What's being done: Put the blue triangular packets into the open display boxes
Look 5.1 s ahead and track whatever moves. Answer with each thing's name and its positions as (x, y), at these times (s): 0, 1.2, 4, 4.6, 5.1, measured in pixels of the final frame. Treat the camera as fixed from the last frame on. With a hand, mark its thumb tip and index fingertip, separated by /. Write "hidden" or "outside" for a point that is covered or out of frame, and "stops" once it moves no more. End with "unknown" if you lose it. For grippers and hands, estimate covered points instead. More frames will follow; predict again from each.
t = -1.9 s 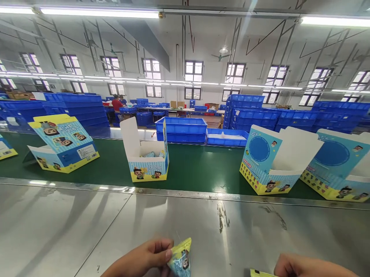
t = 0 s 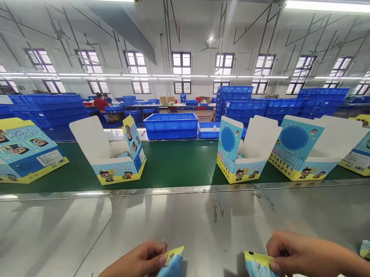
blue triangular packet: (172, 264) (212, 254) hidden hidden hidden
blue triangular packet: (259, 266) (310, 263) (348, 228) (361, 228) (369, 215)
blue triangular packet: hidden hidden hidden (271, 204) (298, 213)
left hand: (169, 257)/(159, 273) (210, 249)/(197, 264) unknown
right hand: (270, 275)/outside (343, 276)/outside (353, 222)/(357, 226) (356, 217)/outside outside

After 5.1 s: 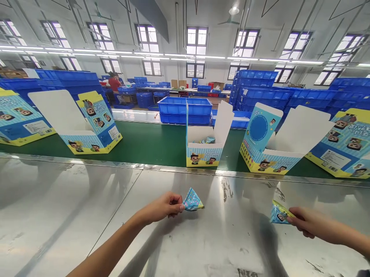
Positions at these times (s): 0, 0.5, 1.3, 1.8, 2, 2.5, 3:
blue triangular packet: (280, 214) (273, 221) (300, 234) (314, 241) (323, 242) (333, 226) (341, 199)
blue triangular packet: (193, 201) (207, 211) (230, 217) (238, 206) (246, 215) (267, 224) (305, 132)
left hand: (188, 207)/(177, 212) (202, 212)/(188, 218) (227, 216)/(213, 224) (236, 207)/(224, 216) (241, 208)/(229, 218) (264, 217)/(247, 222) (303, 144)/(300, 150)
right hand: (281, 218)/(296, 226) (272, 219)/(289, 236) (307, 223)/(321, 243) (320, 243)/(342, 258) (324, 236)/(344, 254) (347, 220)/(357, 240) (358, 200)/(357, 215)

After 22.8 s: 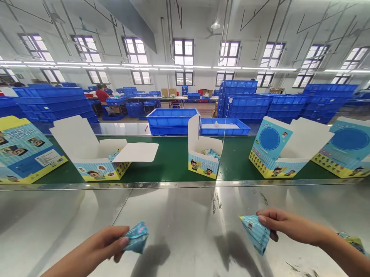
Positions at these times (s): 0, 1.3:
blue triangular packet: (136, 238) (211, 232)
left hand: (137, 232)/(130, 247) (207, 228)/(197, 237)
right hand: (257, 219)/(269, 234) (267, 230)/(281, 239)

